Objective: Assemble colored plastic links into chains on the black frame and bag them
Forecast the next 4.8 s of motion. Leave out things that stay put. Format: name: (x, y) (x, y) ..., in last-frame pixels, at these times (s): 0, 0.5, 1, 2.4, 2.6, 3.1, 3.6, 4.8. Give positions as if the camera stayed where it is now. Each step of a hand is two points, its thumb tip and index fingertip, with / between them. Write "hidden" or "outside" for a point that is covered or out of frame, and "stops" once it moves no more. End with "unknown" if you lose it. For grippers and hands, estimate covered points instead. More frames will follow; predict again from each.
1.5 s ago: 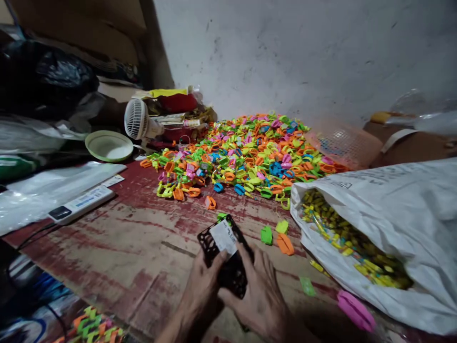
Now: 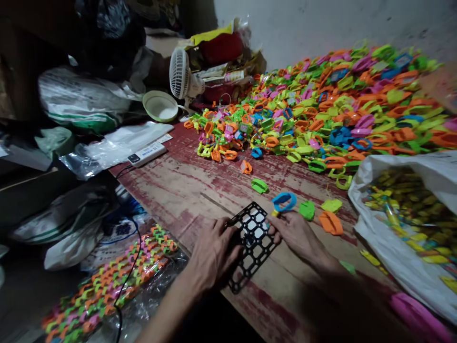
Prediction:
black plastic grid frame: (248, 245) (251, 247) (247, 247) (247, 233) (247, 230) (257, 216) (243, 216) (240, 234)
blue plastic link: (284, 201) (259, 195) (235, 197) (222, 199) (222, 202) (218, 197) (223, 205) (221, 199)
orange plastic link: hidden hidden hidden hidden hidden hidden (215, 154) (233, 190)
left hand: (238, 245)/(239, 229) (230, 221)/(225, 205) (228, 219)/(224, 211) (222, 208)/(225, 218) (224, 208)/(223, 221) (220, 207)/(224, 213) (219, 207)/(222, 212) (218, 208)/(222, 203)
right hand: (266, 212)/(269, 225) (234, 202)/(236, 202) (225, 208)/(228, 210) (240, 235)/(236, 215) (244, 235)/(237, 214) (217, 164)/(213, 168) (215, 146)/(213, 150) (226, 200)/(223, 196)

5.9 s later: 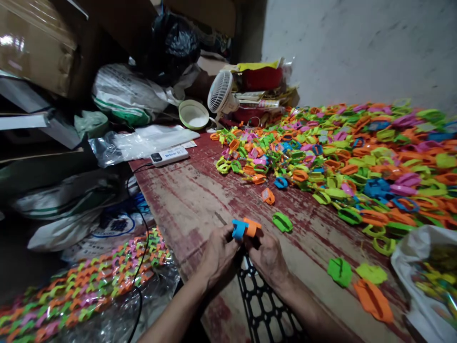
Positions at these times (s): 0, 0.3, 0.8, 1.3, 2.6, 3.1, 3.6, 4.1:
black plastic grid frame: (266, 303) (263, 300) (264, 269) hidden (269, 307) (263, 292) (258, 279) (253, 260)
orange plastic link: (251, 228) (251, 232) (259, 233) hidden (246, 227) stops
light green plastic link: hidden hidden hidden hidden (274, 220) (265, 233) (261, 230) (258, 227)
left hand: (244, 238)/(245, 243) (231, 242)/(240, 243) (243, 245)/(242, 226) unknown
right hand: (246, 236)/(238, 224) (246, 236)/(237, 226) (254, 231)/(246, 235) (244, 175)/(243, 179) (255, 231)/(253, 235) (254, 237)/(246, 232) (259, 233)/(248, 229) (254, 184)/(252, 188)

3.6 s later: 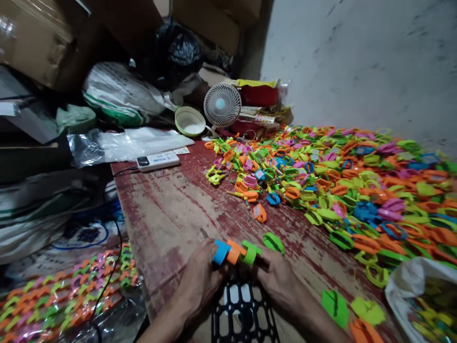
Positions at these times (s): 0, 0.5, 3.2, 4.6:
black plastic grid frame: (243, 316) (239, 292) hidden (253, 339)
orange plastic link: hidden hidden (294, 266) (304, 264)
right hand: (248, 256)/(237, 251) (247, 198)/(244, 201) (302, 263)/(295, 258) (270, 271)/(265, 270)

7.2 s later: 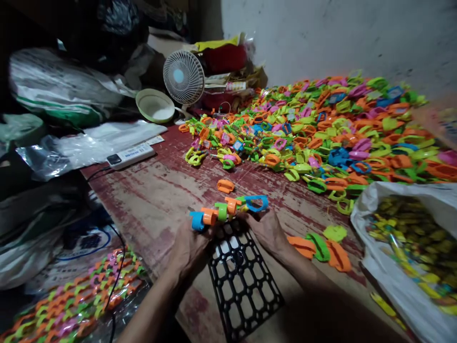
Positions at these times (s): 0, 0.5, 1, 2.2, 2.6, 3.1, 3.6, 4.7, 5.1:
blue plastic link: (197, 221) hidden hidden (198, 222) (202, 225) (208, 226) (192, 229) hidden hidden
orange plastic link: (209, 216) hidden hidden (210, 216) (215, 218) (220, 218) (214, 219) stops
light green plastic link: (221, 211) hidden hidden (223, 210) (228, 211) (234, 211) (224, 214) stops
orange plastic link: (231, 205) hidden hidden (232, 203) (238, 205) (243, 204) (234, 207) stops
blue plastic link: (256, 203) (250, 203) (246, 209) (244, 200) (248, 202) (253, 200) (246, 203) stops
green plastic link: (241, 200) (241, 200) (241, 200) (262, 212) (243, 244) (213, 249) (202, 244) (214, 243) (214, 243)
orange plastic link: (301, 247) (301, 247) (301, 247) (301, 247) (301, 247) (301, 247) (301, 247) (274, 229) (277, 232)
right hand: (240, 211)/(241, 213) (240, 213)/(234, 213) (244, 217)/(236, 214) (280, 220)/(279, 223) (239, 249)/(240, 252) (214, 250)/(212, 250) (216, 250)/(206, 255) (286, 259)/(268, 256) (290, 248)/(284, 240)

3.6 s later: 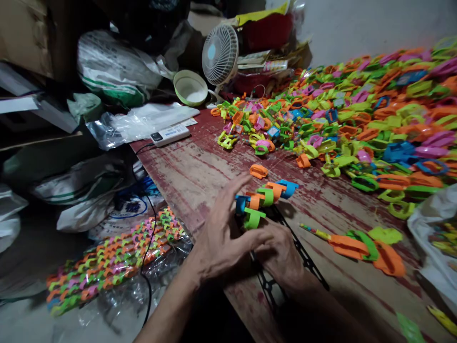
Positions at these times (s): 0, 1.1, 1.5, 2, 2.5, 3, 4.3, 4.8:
black plastic grid frame: (282, 262) (282, 262) (282, 262) (285, 266) (274, 272) (279, 272) hidden (283, 267)
green plastic link: (253, 218) (263, 220) (263, 220) (265, 221) (263, 221) (261, 220) hidden (256, 215)
orange plastic link: (348, 247) (314, 221) (319, 225) (322, 224) (272, 222) (267, 221) hidden (271, 213)
green plastic link: hidden hidden hidden hidden hidden hidden (367, 183) (321, 215)
left hand: (263, 229)/(250, 186) (264, 191)/(258, 174) (265, 200)/(260, 184) (265, 191)/(262, 177) (263, 197)/(268, 185) (260, 189)/(265, 185) unknown
right hand: (254, 230)/(243, 233) (328, 253)/(304, 247) (334, 242)/(327, 233) (313, 239)/(314, 236) (263, 227)/(255, 220) (264, 224)/(255, 225) (378, 178)/(374, 175) (325, 207)/(309, 190)

